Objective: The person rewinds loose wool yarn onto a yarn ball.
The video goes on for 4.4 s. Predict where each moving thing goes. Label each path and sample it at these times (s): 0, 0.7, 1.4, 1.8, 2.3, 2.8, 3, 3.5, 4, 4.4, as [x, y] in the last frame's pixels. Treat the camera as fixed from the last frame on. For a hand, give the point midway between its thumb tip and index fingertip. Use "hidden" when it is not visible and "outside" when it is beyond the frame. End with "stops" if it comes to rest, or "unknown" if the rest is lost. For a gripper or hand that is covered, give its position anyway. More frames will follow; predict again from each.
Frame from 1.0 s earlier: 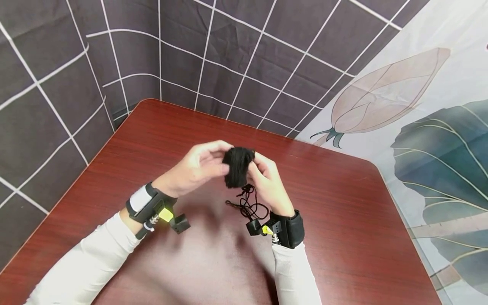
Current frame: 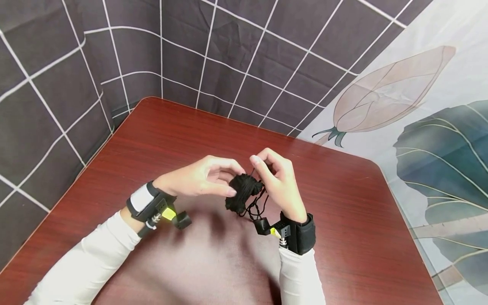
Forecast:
black wool yarn ball with loose strand: [242, 191] [230, 146] [243, 170] [227, 139] [244, 182] [237, 154] [226, 138] [242, 174] [243, 168] [225, 137]
left hand: [243, 186] [230, 144] [241, 166] [227, 137] [245, 178] [236, 152] [226, 137] [244, 172] [240, 163] [224, 136]
right hand: [256, 165] [238, 172] [255, 163] [237, 172] [257, 166] [243, 164] [237, 172] [258, 168] [252, 163] [240, 174]

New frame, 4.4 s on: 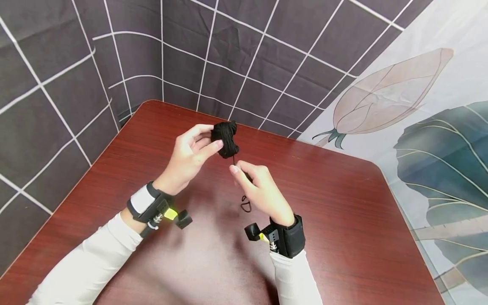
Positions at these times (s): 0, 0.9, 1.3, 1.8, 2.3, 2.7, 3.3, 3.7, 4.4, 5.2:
black wool yarn ball with loose strand: [225, 139] [243, 179] [228, 142] [242, 183] [239, 161] [228, 144] [244, 191] [242, 171] [238, 162] [234, 150]
left hand: [224, 138] [242, 174] [227, 140] [245, 179] [238, 158] [227, 140] [245, 187] [240, 165] [239, 160] [232, 147]
right hand: [240, 176] [251, 165] [239, 173] [252, 173] [252, 167] [240, 178] [257, 167] [247, 166] [247, 173] [245, 170]

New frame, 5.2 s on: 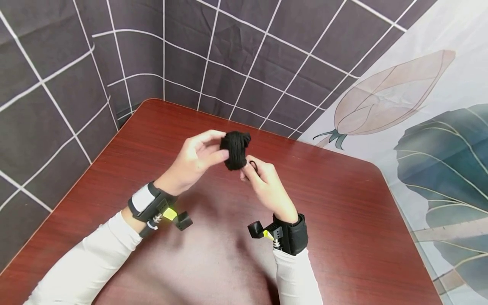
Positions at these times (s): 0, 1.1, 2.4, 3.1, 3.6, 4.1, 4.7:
black wool yarn ball with loose strand: [235, 150] [242, 189] [240, 178] [241, 186] [239, 176] [239, 164] [231, 170]
left hand: [233, 146] [241, 184] [242, 175] [241, 181] [239, 171] [238, 153] [234, 168]
right hand: [246, 170] [258, 165] [251, 168] stops

